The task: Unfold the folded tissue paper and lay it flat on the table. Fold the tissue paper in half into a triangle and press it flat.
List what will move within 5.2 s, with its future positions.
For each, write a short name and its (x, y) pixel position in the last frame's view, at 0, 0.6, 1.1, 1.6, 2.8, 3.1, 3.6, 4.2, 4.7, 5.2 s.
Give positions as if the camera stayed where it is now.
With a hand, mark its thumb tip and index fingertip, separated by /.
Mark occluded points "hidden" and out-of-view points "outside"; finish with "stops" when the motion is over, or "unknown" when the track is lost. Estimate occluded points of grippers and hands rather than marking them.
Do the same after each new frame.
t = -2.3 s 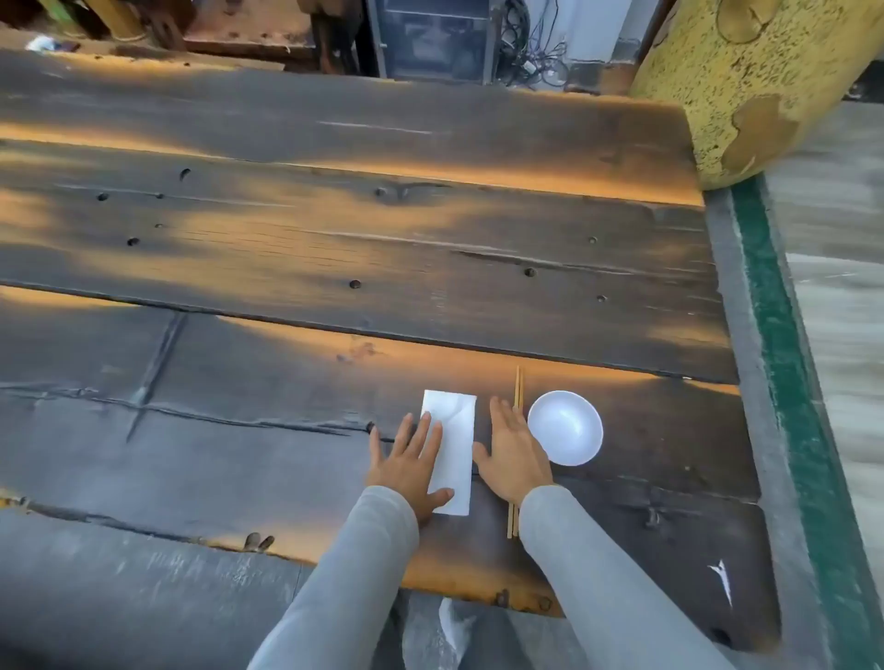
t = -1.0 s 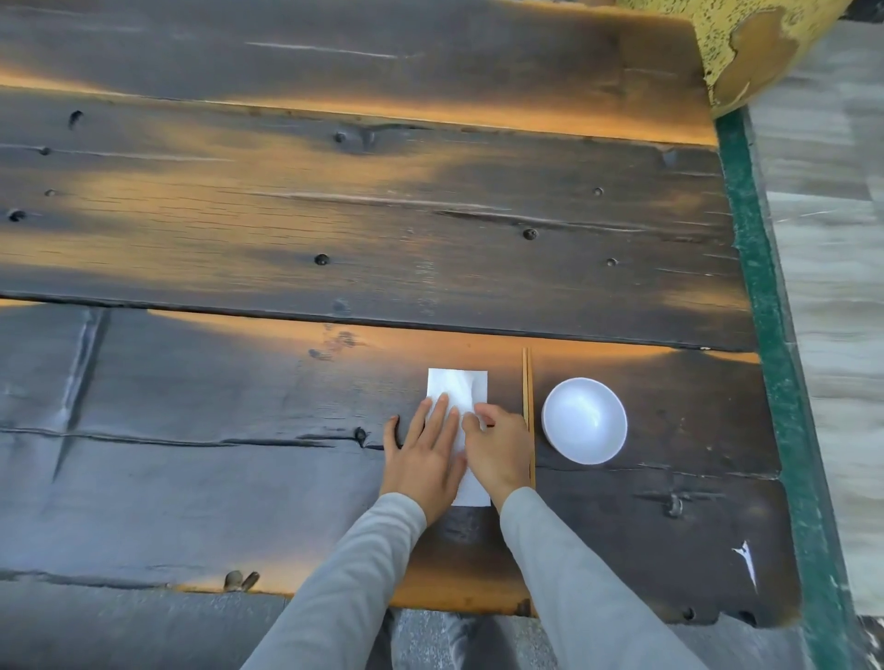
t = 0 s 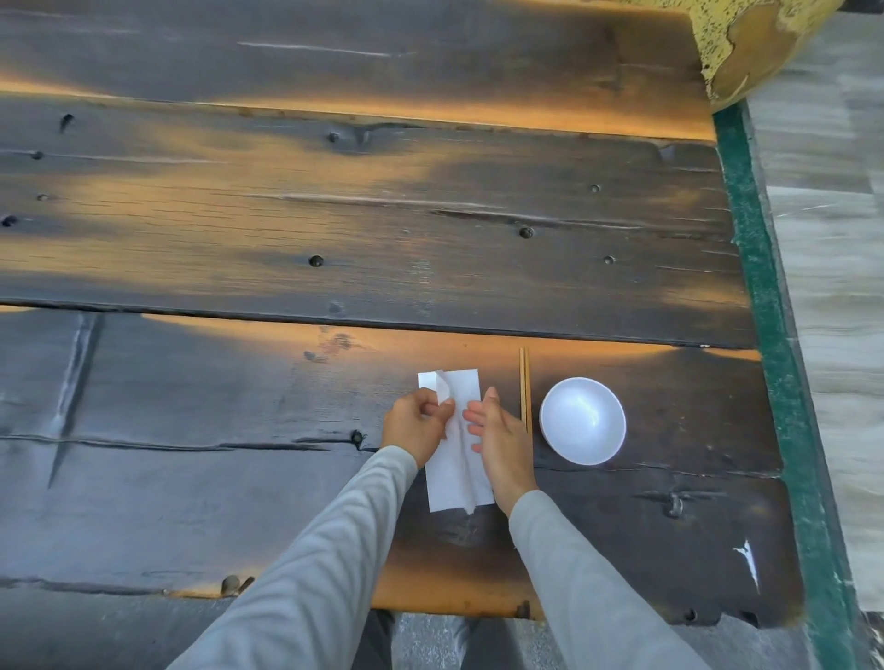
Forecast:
white tissue paper: (456, 441) (423, 440) (418, 440) (413, 440) (414, 436) (421, 438) (422, 439) (422, 435) (415, 412) (409, 402)
left hand: (448, 403)/(441, 418) (375, 402)/(371, 417) (360, 401)/(352, 403) (409, 494)/(397, 412) (412, 481)/(393, 434) (390, 430)/(378, 402) (384, 423)/(374, 403) (404, 502)/(398, 484) (386, 444)/(393, 443) (387, 427)/(391, 432)
right hand: (490, 390)/(462, 408) (480, 387)/(457, 407) (477, 391)/(456, 406) (416, 478)/(438, 407) (436, 445)/(458, 396) (450, 419)/(472, 388) (446, 473)/(451, 464) (445, 486)/(447, 490) (444, 447)/(446, 450) (453, 436)/(447, 415)

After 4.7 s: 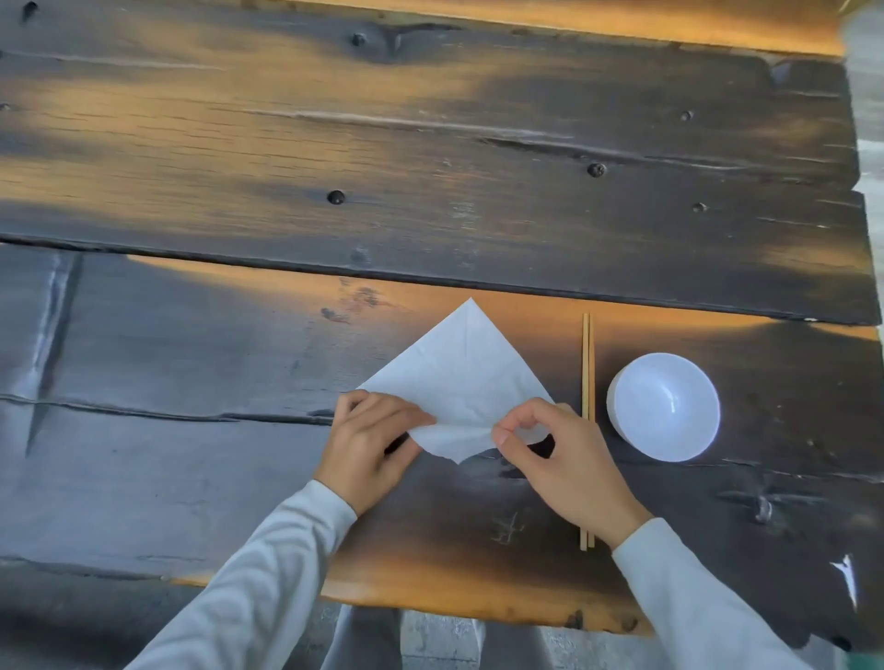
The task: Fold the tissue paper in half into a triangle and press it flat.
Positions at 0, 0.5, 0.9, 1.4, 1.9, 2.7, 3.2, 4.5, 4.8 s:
white tissue paper: (457, 387) (449, 374) (440, 371) (438, 362) (443, 361) (441, 364) (438, 360) (459, 374) (458, 372)
left hand: (422, 425)/(428, 422) (423, 403)/(428, 410) (408, 397)/(416, 401) (401, 390)/(409, 394) (394, 368)/(403, 364) (397, 355)/(392, 361) (390, 362)/(388, 364) (399, 371)/(394, 369) (397, 370)/(390, 369)
right hand: (495, 432)/(497, 435) (503, 418)/(495, 392) (503, 425)/(505, 392) (475, 399)/(475, 364) (467, 379)/(471, 364) (485, 357)/(486, 366) (486, 346)/(485, 354) (510, 361)/(517, 377) (509, 361)/(516, 379)

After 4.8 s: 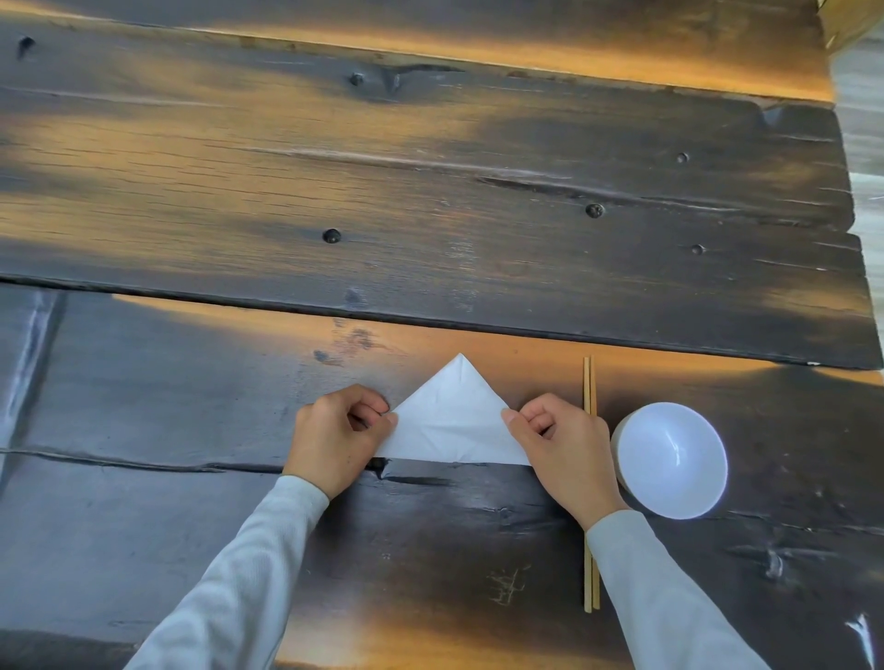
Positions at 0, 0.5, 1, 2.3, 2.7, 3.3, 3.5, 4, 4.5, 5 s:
left hand: (392, 418)/(385, 417) (393, 413)/(384, 417) (391, 411)/(380, 415) (437, 418)/(420, 405) (449, 448)/(416, 410) (435, 467)/(417, 406) (428, 456)/(418, 402) (432, 450)/(423, 400) (429, 442)/(421, 400) (460, 436)/(460, 387)
right hand: (508, 407)/(516, 427) (507, 408)/(517, 427) (508, 407)/(518, 426) (484, 414)/(499, 396) (469, 442)/(502, 394) (468, 453)/(501, 395) (472, 453)/(501, 394) (461, 440)/(487, 402) (453, 441)/(466, 408) (475, 437)/(481, 386)

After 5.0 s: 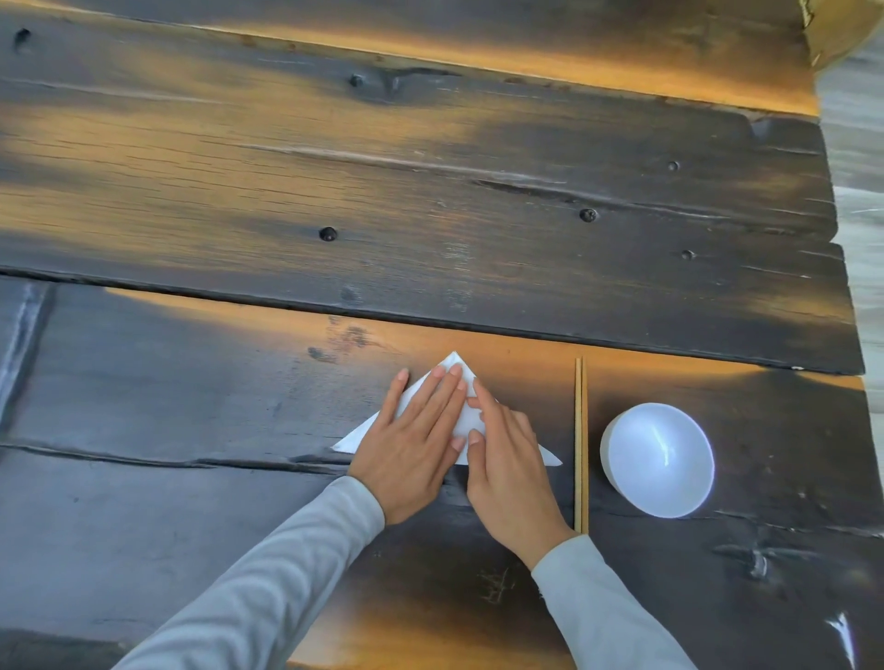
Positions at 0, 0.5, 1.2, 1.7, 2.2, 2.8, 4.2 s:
left hand: (453, 434)/(453, 385) (454, 440)/(453, 385) (461, 444)/(454, 383) (462, 443)/(455, 382) (460, 444)/(453, 385) (461, 445)/(455, 384) (441, 488)/(439, 425)
right hand: (467, 435)/(474, 385) (419, 482)/(450, 419) (468, 509)/(516, 457) (494, 493)/(555, 451) (437, 483)/(483, 423) (426, 469)/(464, 402) (436, 464)/(468, 404)

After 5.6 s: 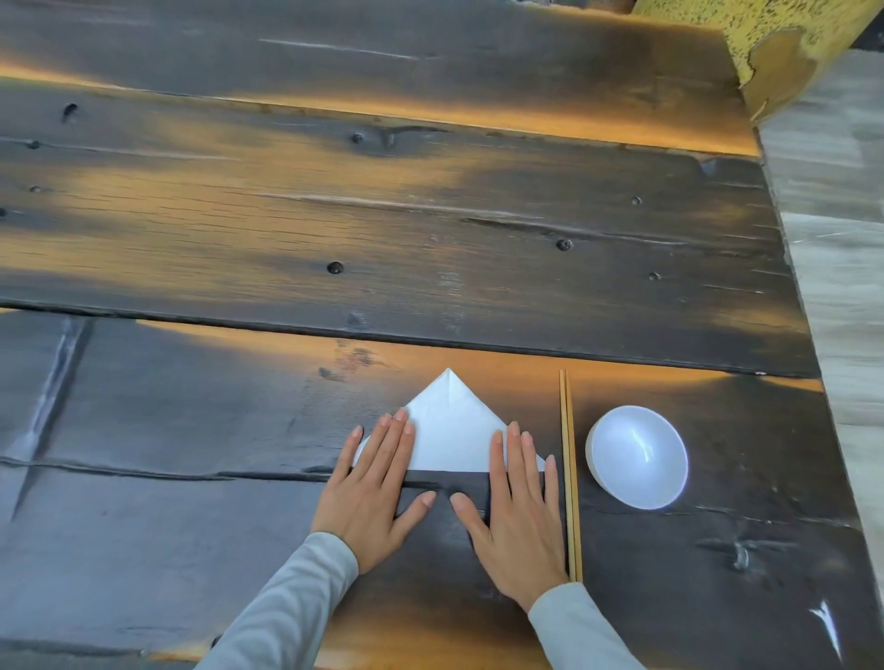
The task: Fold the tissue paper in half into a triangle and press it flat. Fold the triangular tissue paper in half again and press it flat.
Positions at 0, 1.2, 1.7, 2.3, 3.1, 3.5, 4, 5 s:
white tissue paper: (447, 431) (449, 441) (447, 454) (444, 438) stops
left hand: (428, 491)/(404, 427) (437, 490)/(450, 476) (414, 488)/(432, 475) (429, 450)/(429, 448) (428, 422)/(421, 438) (429, 412)/(421, 431) (431, 412)/(424, 430) (428, 406)/(416, 427)
right hand: (455, 492)/(496, 437) (458, 478)/(463, 460) (472, 498)/(468, 452) (478, 452)/(480, 461) (479, 450)/(482, 460) (484, 445)/(487, 456) stops

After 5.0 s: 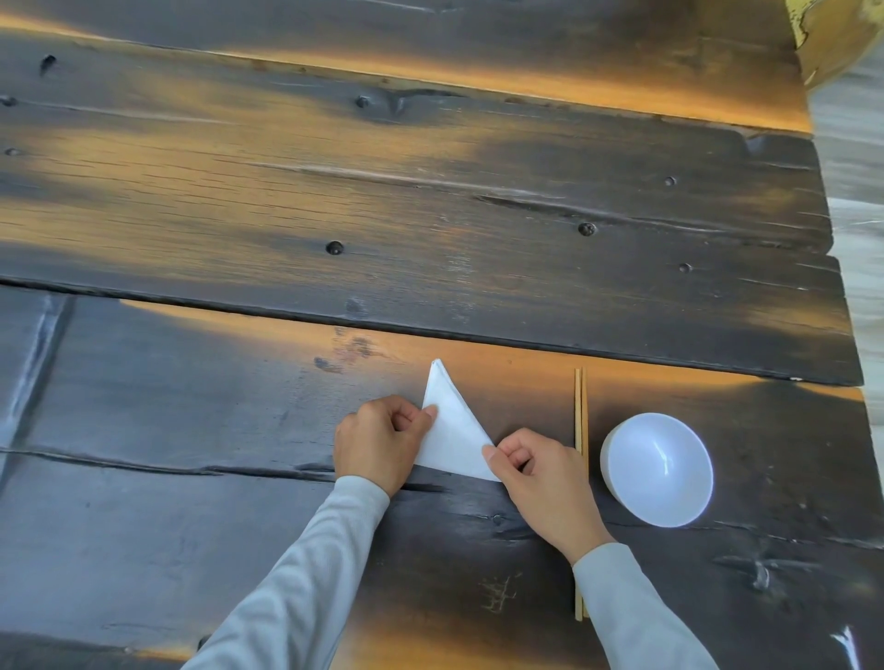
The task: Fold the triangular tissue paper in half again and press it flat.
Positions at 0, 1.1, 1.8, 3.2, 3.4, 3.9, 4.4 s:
left hand: (431, 404)/(417, 426) (430, 406)/(411, 429) (431, 407)/(409, 430) (468, 542)/(445, 471) (440, 535)/(420, 468) stops
right hand: (489, 446)/(495, 462) (489, 451)/(504, 467) (413, 531)/(458, 466) (468, 540)/(505, 479) (466, 539)/(507, 478) (400, 519)/(413, 444) (416, 435)/(435, 367)

